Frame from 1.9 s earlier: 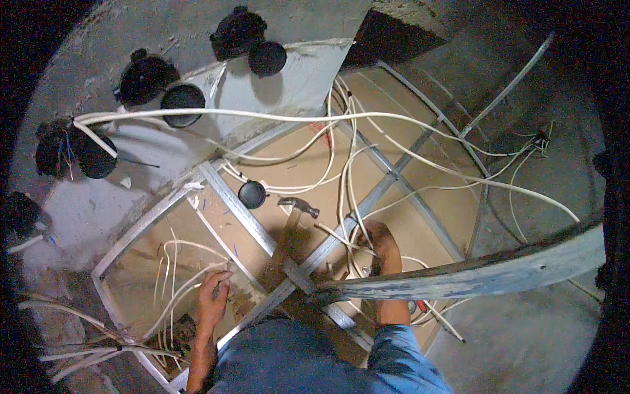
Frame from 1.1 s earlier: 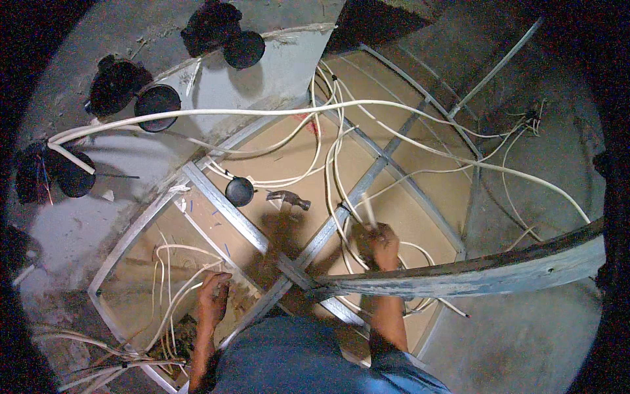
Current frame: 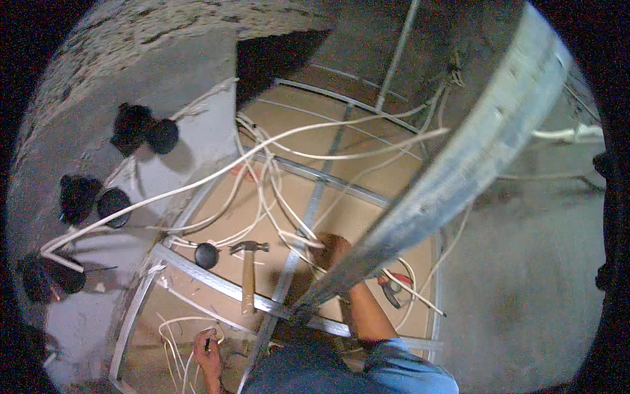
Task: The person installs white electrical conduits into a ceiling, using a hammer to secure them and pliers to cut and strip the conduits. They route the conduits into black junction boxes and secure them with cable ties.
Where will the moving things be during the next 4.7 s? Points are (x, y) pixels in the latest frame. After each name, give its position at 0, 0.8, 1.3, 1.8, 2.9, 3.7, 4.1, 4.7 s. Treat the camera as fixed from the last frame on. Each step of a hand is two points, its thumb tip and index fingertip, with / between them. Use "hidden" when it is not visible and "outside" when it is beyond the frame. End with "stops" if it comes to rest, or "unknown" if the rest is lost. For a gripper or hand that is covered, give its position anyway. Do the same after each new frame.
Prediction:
white cable with paper label: (315, 244) (417, 257) (425, 281) (449, 267) (319, 243) (261, 373) (274, 346) (239, 348)
small black marker pen: (208, 345) (211, 338) (206, 330) (217, 320) hidden hidden hidden hidden
left hand: (214, 340)/(212, 334) (217, 334)/(218, 328) (212, 324)/(214, 315) (231, 313)/(232, 304) (226, 267)/(236, 261) outside/(154, 393) (171, 365)/(170, 364) (151, 353)/(163, 351)
right hand: (315, 244)/(315, 236) (379, 230)/(387, 223) (393, 255)/(396, 249) (483, 181)/(477, 179) (390, 147)/(387, 138) (306, 227)/(289, 223) (230, 251)/(225, 251) (216, 247)/(216, 249)

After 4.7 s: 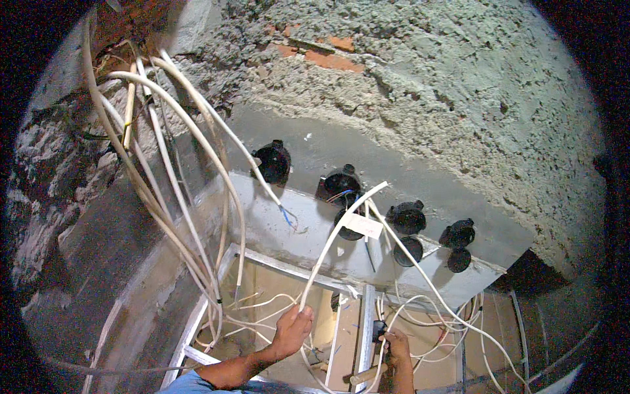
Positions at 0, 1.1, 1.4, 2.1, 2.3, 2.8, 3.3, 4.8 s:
white cable with paper label: (315, 376) (324, 375) (324, 377) (331, 384) (343, 386) (328, 371) (311, 365) (373, 334)
small black marker pen: hidden hidden hidden hidden hidden (405, 337) (392, 346) hidden
left hand: (309, 308)/(311, 318) (329, 324)/(331, 332) (328, 322)/(330, 331) (329, 318)/(333, 325) (334, 309)/(340, 315) (312, 243)/(314, 236) (332, 209)/(346, 218) (325, 226)/(340, 231)
right hand: (387, 334)/(385, 334) (385, 334)/(383, 335) (384, 334)/(382, 336) (385, 335)/(383, 335) (385, 335)/(384, 335) (406, 321)/(402, 327) (395, 329)/(385, 334) (399, 335)/(394, 341)

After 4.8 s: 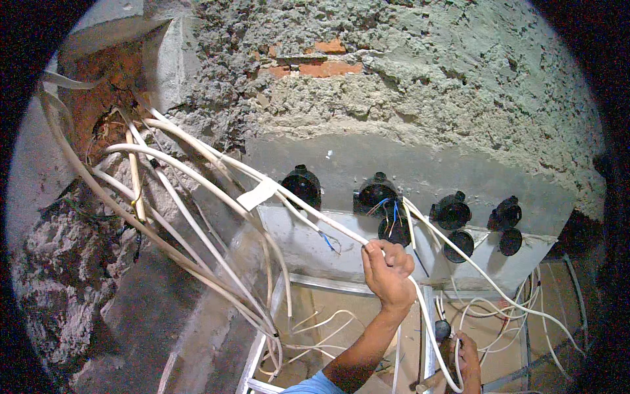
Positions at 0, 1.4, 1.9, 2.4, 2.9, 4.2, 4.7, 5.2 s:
white cable with paper label: (433, 340) (372, 349) (376, 366) (376, 357) (370, 374) (374, 319) (381, 315) (419, 313)
small black marker pen: hidden hidden (522, 328) (498, 356) hidden hidden hidden (444, 326)
left hand: (367, 244)/(383, 246) (436, 247)/(437, 262) (477, 289)/(463, 300) (468, 290)/(455, 300) (373, 268)/(367, 283) (236, 338)/(273, 340) (292, 324)/(340, 330) (406, 298)/(419, 305)
right hand: (461, 332)/(457, 340) (449, 343)/(445, 345) (538, 307)/(527, 309) (520, 325)/(510, 321) (495, 351)/(487, 346) (420, 298)/(423, 296) (369, 330)/(358, 314) (436, 322)/(438, 309)

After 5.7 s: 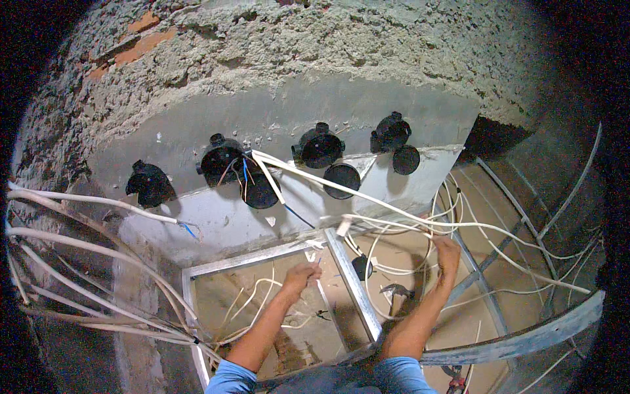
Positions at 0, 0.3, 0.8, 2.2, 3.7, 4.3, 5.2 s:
white cable with paper label: (418, 230) (444, 216) (361, 213) (268, 218) (394, 239) (358, 251) (415, 293)
left hand: (318, 269)/(319, 268) (323, 215)/(329, 214) (331, 219)/(336, 212) (187, 292)/(188, 277) (311, 246)/(323, 246) (350, 295)/(352, 292) (328, 216)/(334, 216)
right hand: (437, 239)/(438, 237) (467, 236)/(468, 237) (379, 215)/(380, 213) (353, 254)/(351, 255) (416, 259)/(411, 261) (357, 249)/(350, 247) (415, 306)/(408, 299)

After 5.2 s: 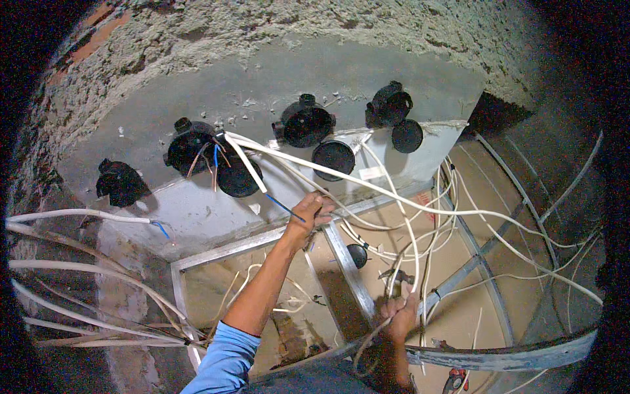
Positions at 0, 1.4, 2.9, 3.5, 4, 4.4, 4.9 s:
white cable with paper label: (414, 281) (304, 333) (245, 256) (224, 252) (220, 257) (208, 254) (197, 184)
small black marker pen: hidden (286, 330) (152, 265) (131, 245) hidden hidden hidden
left hand: (319, 199)/(326, 198) (288, 333)/(307, 315) (140, 253)/(150, 252) (118, 236)/(131, 236) (165, 224)/(177, 232) (206, 254)/(207, 251) (142, 185)/(150, 184)
right hand: (414, 295)/(407, 287) (335, 325)/(333, 313) (330, 216)/(328, 209) (266, 217)/(266, 218) (254, 242)/(258, 242) (217, 244)/(206, 238) (212, 202)/(215, 207)

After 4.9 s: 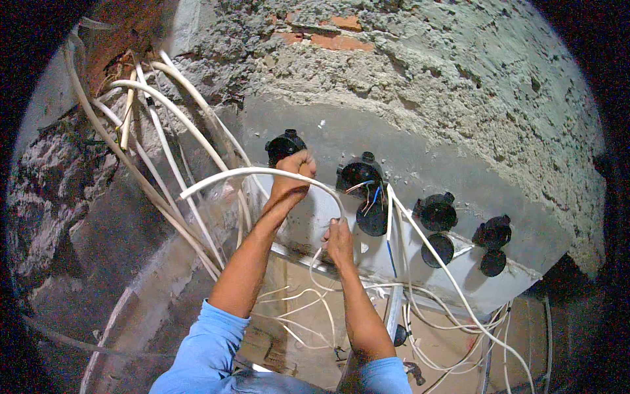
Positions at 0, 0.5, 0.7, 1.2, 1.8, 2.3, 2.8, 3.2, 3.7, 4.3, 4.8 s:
white cable with paper label: (337, 200) (296, 230) (290, 228) (279, 242) (281, 249) (283, 251) (289, 265) (301, 248) (303, 233) (297, 218) (295, 219)
small black marker pen: hidden hidden hidden hidden (268, 179) (269, 177) (268, 167) (268, 159) hidden hidden hidden
left hand: (304, 168)/(309, 173) (288, 197)/(288, 187) (276, 197)/(275, 193) (268, 211)/(270, 206) (273, 181)/(273, 169) (273, 180)/(273, 165) (289, 165)/(287, 162) (277, 152)/(275, 150) (260, 140)/(261, 141) (177, 226)/(174, 204) (188, 263)/(185, 250)
right hand: (333, 220)/(330, 225) (298, 228)/(301, 227) (296, 221)/(303, 205) (281, 212)/(281, 217) (285, 213)/(286, 216) (284, 209)/(287, 212) (293, 209)/(295, 203) (297, 310)/(303, 304) (295, 285)/(297, 283) (293, 259)/(298, 250) (304, 258)/(308, 248)

